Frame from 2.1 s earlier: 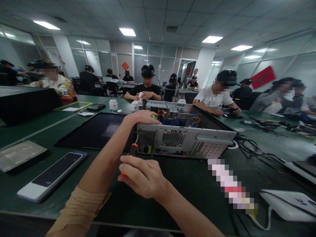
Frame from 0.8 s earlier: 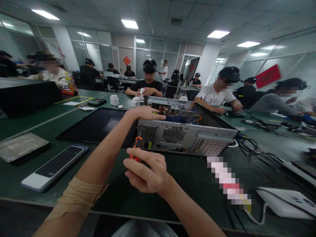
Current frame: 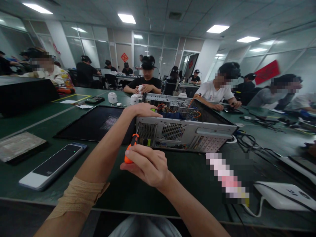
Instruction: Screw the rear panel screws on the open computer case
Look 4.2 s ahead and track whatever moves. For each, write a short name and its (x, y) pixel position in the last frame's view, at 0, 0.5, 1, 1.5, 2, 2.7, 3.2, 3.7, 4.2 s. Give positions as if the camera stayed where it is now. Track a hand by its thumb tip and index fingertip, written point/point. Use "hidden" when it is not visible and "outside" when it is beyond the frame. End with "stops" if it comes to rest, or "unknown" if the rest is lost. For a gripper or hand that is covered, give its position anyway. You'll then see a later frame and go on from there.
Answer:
right hand: (122, 168)/(126, 155) (131, 162)/(121, 152) (123, 166)/(127, 156) (122, 168)/(125, 157) (127, 166)/(120, 157) (119, 169)/(129, 156) (119, 167)/(124, 157) (116, 170)/(119, 157) (118, 169)/(122, 162)

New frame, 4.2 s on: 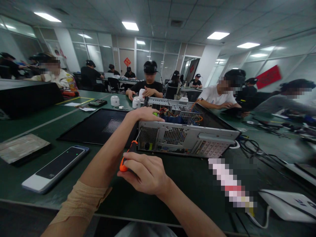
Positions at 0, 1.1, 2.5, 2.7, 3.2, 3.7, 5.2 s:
orange and black screwdriver: (132, 148) (137, 147) stops
right hand: (121, 174)/(125, 167) (123, 176)/(124, 163) (136, 168)/(125, 163) (128, 173)/(126, 163) (125, 170)/(127, 160) (128, 172)/(128, 164) (124, 172)/(134, 162)

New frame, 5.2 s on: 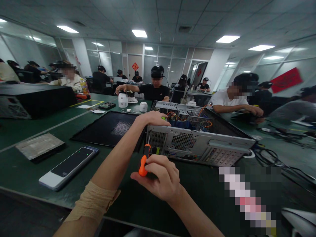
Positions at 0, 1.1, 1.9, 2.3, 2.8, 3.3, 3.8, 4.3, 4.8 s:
right hand: (133, 177)/(143, 167) (140, 176)/(138, 168) (135, 175)/(131, 166) (132, 180)/(135, 169) (129, 179)/(131, 167) (135, 177)/(131, 167) (132, 179)/(139, 163) (134, 178)/(133, 166) (142, 174)/(136, 164)

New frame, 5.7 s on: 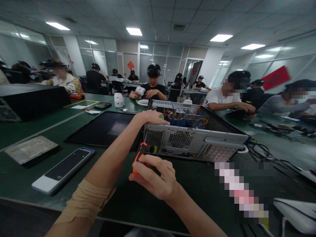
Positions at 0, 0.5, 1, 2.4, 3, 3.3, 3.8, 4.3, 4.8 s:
right hand: (131, 177)/(135, 165) (136, 177)/(134, 167) (129, 176)/(136, 167) (127, 180)/(131, 165) (132, 176)/(137, 161) (129, 179)/(135, 164) (130, 177)/(127, 164) (129, 179)/(139, 163) (129, 177)/(135, 164)

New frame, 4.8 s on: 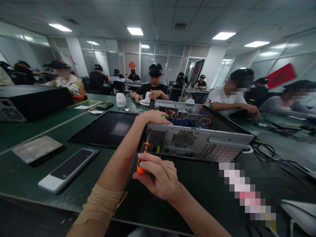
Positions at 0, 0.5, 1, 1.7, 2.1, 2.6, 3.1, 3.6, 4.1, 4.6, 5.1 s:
right hand: (135, 177)/(140, 165) (149, 174)/(143, 165) (145, 174)/(140, 162) (139, 176)/(137, 164) (133, 180)/(136, 166) (142, 175)/(137, 163) (137, 182)/(139, 166) (133, 179)/(135, 167) (148, 172)/(141, 164) (133, 180)/(131, 169) (133, 177)/(132, 166)

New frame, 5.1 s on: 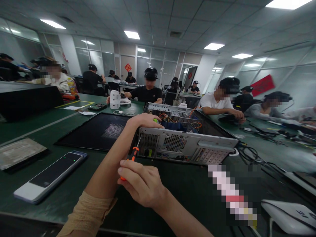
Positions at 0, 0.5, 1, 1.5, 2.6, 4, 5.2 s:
right hand: (121, 182)/(119, 171) (130, 179)/(121, 173) (125, 183)/(131, 172) (129, 179)/(123, 167) (124, 183)/(120, 168) (126, 182)/(123, 170) (126, 179)/(118, 168)

